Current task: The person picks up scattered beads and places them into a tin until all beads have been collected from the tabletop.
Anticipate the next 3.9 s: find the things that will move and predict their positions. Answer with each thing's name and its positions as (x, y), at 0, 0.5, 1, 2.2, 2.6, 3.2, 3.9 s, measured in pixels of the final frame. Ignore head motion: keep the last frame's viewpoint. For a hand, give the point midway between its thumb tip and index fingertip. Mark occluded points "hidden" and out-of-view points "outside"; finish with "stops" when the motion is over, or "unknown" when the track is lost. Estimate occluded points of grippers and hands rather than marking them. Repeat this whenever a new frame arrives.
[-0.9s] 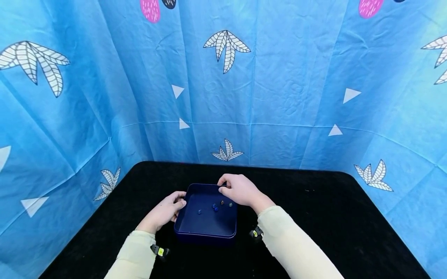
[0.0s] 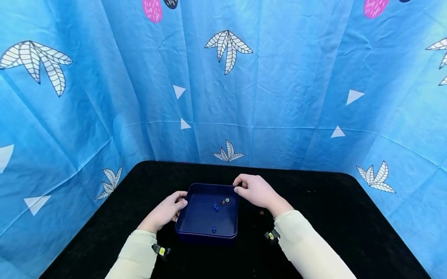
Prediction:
right hand: (231, 189) (244, 191) (257, 194) (273, 211) (272, 218) (273, 221) (272, 213)

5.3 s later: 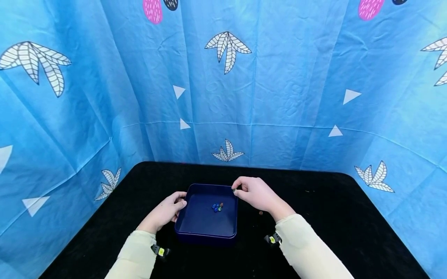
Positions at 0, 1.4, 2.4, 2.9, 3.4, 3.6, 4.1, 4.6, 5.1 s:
green glass bead: (234, 191) (197, 211) stops
right hand: (230, 192) (218, 189) (242, 193) (254, 199) (263, 203) (265, 204) stops

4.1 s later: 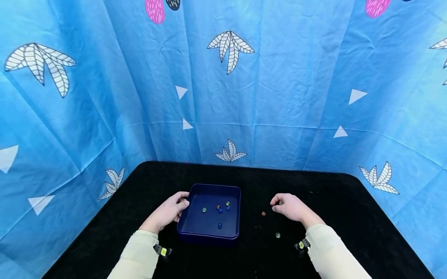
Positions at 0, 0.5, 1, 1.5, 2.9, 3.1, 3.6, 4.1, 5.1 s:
blue glass bead: (273, 206) (272, 206) (272, 205) (267, 199) (225, 194) (223, 194) hidden hidden hidden
right hand: (270, 209) (270, 209) (270, 207) (265, 202) (222, 196) (220, 196) (216, 193) (227, 195) (257, 204)

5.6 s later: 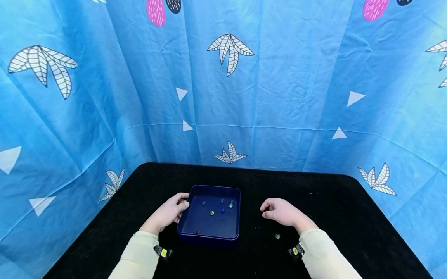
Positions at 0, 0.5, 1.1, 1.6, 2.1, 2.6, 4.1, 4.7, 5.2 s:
red glass bead: (263, 213) (263, 214) (260, 208) (254, 201) (240, 189) (228, 187) hidden (223, 217) (223, 217)
right hand: (260, 215) (260, 216) (257, 209) (250, 202) (236, 190) (225, 188) (246, 199) (264, 215) (269, 229)

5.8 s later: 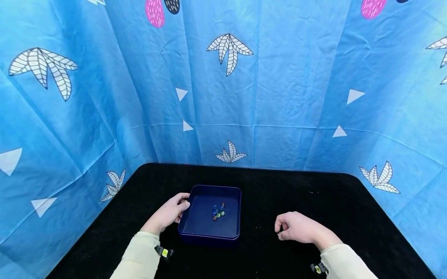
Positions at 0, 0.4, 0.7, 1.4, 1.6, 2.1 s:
green glass bead: (278, 234) (274, 223) (271, 215) (251, 192) (243, 186) (230, 178)
right hand: (275, 237) (272, 226) (268, 217) (248, 194) (240, 188) (226, 180)

